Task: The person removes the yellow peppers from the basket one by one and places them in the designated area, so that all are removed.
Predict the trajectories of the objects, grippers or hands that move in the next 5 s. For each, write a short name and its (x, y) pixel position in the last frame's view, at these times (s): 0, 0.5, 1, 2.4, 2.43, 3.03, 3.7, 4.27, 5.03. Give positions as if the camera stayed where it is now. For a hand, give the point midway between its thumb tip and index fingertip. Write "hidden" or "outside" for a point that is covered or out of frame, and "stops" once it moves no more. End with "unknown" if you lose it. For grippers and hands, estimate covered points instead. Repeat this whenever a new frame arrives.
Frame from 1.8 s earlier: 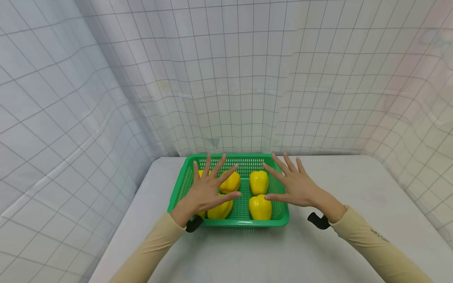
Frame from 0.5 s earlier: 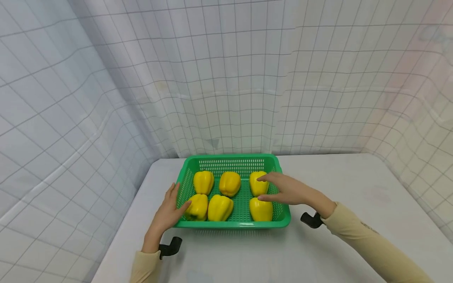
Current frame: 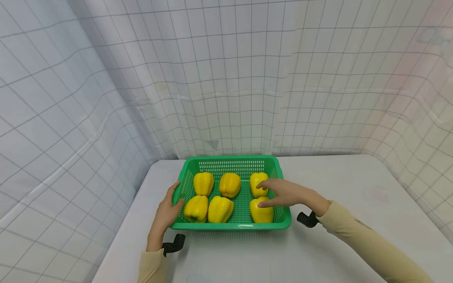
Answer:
yellow bell pepper: (261, 211) (261, 211) (261, 211) (258, 211) (258, 211) (258, 211) (257, 209) (255, 207) (256, 203)
right hand: (250, 197) (252, 201) (250, 201) (243, 204) (243, 204) (242, 204) (244, 204) (243, 201) (244, 194)

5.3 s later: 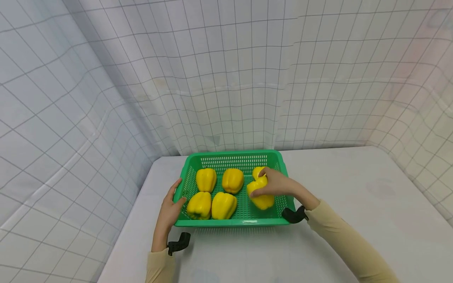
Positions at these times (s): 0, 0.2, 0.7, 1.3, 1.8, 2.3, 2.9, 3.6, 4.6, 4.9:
yellow bell pepper: (260, 194) (262, 190) (267, 181) (281, 171) (294, 166) (300, 166) (302, 170) (301, 174) stops
right hand: (248, 185) (249, 182) (253, 172) (268, 162) (284, 155) (292, 156) (296, 162) (294, 167) stops

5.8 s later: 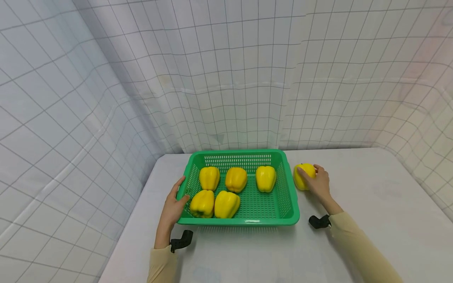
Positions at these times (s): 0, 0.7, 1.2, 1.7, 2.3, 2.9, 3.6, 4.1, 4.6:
right hand: (301, 167) (298, 159) (290, 154) (273, 154) (261, 161) (256, 163) (255, 165) (254, 167) (253, 171)

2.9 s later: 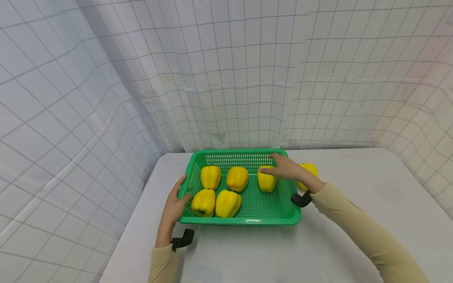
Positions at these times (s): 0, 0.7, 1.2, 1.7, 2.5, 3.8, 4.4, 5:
right hand: (258, 163) (256, 164) (255, 167) (254, 171) (254, 173) (253, 173) (251, 171) (251, 167)

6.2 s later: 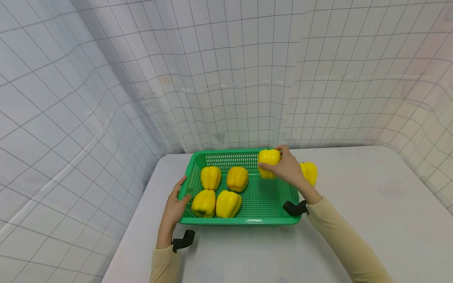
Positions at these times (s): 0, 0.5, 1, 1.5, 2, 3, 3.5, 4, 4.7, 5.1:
yellow bell pepper: (269, 164) (278, 162) (288, 160) (296, 159) (311, 158) (327, 164) (329, 166) (329, 171) stops
right hand: (261, 157) (269, 156) (278, 153) (291, 152) (305, 151) (323, 157) (325, 160) (325, 164) (325, 166) unknown

